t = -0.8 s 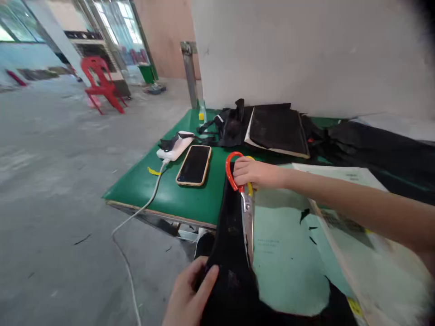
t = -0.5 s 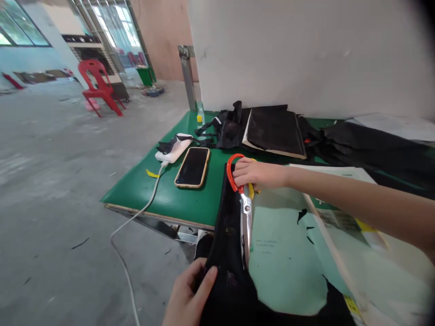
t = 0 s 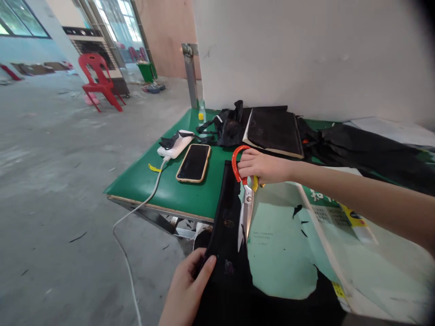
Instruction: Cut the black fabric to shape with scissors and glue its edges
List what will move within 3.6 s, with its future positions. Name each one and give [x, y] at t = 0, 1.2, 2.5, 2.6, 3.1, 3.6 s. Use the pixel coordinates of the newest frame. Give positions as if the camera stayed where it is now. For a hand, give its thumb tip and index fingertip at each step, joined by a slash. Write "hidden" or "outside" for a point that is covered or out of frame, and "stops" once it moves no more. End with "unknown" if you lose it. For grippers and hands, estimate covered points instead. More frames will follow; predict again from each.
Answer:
scissors with red and yellow handles: [247, 194] [247, 205] [246, 213] [245, 213] [247, 213] [257, 211]
large black fabric piece: [235, 288] [236, 293] [239, 300] [239, 300] [240, 301] [244, 304]
right hand: [252, 176]/[246, 181] [247, 184]/[245, 192] [242, 190]/[241, 197] [241, 190]/[241, 198] [242, 189]/[243, 197] [257, 189]/[255, 197]

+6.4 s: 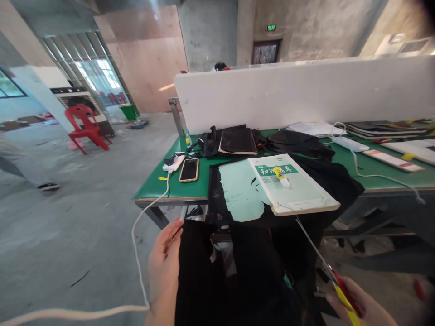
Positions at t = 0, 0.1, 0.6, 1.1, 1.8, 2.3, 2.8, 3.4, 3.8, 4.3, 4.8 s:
scissors with red and yellow handles: hidden hidden [279, 251] [256, 244] [255, 246] [253, 250] [255, 242] [256, 247] [259, 247] [257, 242] [262, 244]
left hand: [179, 232]/[178, 224] [182, 230]/[179, 220] [218, 217]/[219, 213] [221, 217]/[220, 213] [221, 218]/[221, 218] [222, 219]/[221, 220] [223, 218]/[223, 216] stops

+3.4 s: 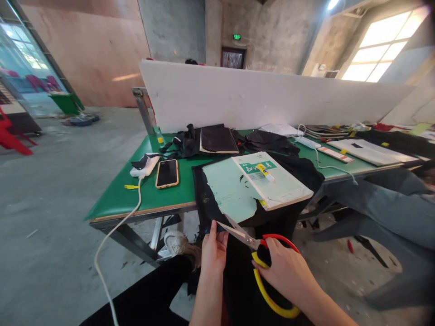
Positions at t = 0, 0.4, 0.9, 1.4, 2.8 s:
scissors with red and yellow handles: [256, 246] [258, 246] [256, 242] [260, 242] [266, 241]
right hand: [260, 257]/[266, 245] [263, 257]/[267, 242] [260, 254]/[264, 240] [266, 254]/[270, 240] [273, 254]/[275, 243]

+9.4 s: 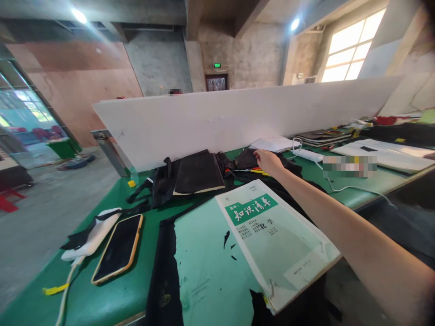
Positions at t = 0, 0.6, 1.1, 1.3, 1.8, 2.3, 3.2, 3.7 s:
scissors with red and yellow handles: [257, 170] [265, 176] stops
large black fabric piece: [262, 312] outside outside outside outside outside outside outside
green and white textbook: [248, 249] [252, 249] [254, 252] [254, 252] [252, 248] [245, 255] [235, 293] [261, 260]
right hand: [261, 159]/[257, 155] [343, 253]/[341, 271] [343, 236]/[347, 255] [336, 232]/[342, 252] [318, 244]/[315, 244] [297, 239]/[294, 247] [279, 314]/[261, 260] [334, 254]/[324, 252]

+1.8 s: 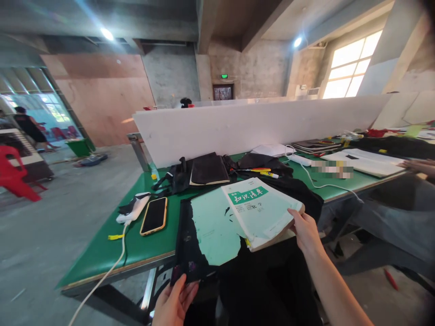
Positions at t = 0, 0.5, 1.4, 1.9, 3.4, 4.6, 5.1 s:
large black fabric piece: [248, 264] [246, 268] [242, 274] [247, 271] [236, 270] [239, 275] [239, 275]
green and white textbook: [247, 217] [242, 213] [236, 223] [253, 224] [238, 219] [242, 220] [239, 217]
right hand: [287, 209]/[287, 211] [269, 195]/[268, 201] [253, 207]/[248, 193] [296, 215]/[293, 218] [251, 220]/[254, 220] [260, 219]/[265, 216] [253, 217]/[264, 208]

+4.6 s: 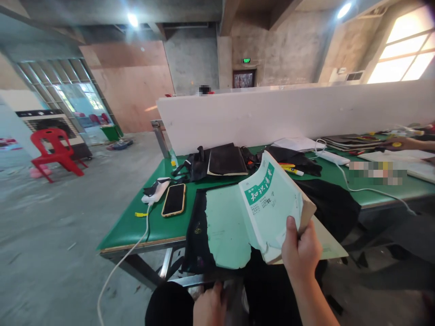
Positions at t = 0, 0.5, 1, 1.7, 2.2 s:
green and white textbook: [264, 216] [260, 213] [256, 213] stops
left hand: [222, 290]/[226, 289] [195, 290]/[202, 282] [154, 263]/[156, 257] [154, 272]/[164, 265] unknown
right hand: [289, 218]/[293, 216] [281, 216]/[292, 207] [278, 216]/[290, 208] [275, 219]/[287, 209] [279, 215]/[287, 202]

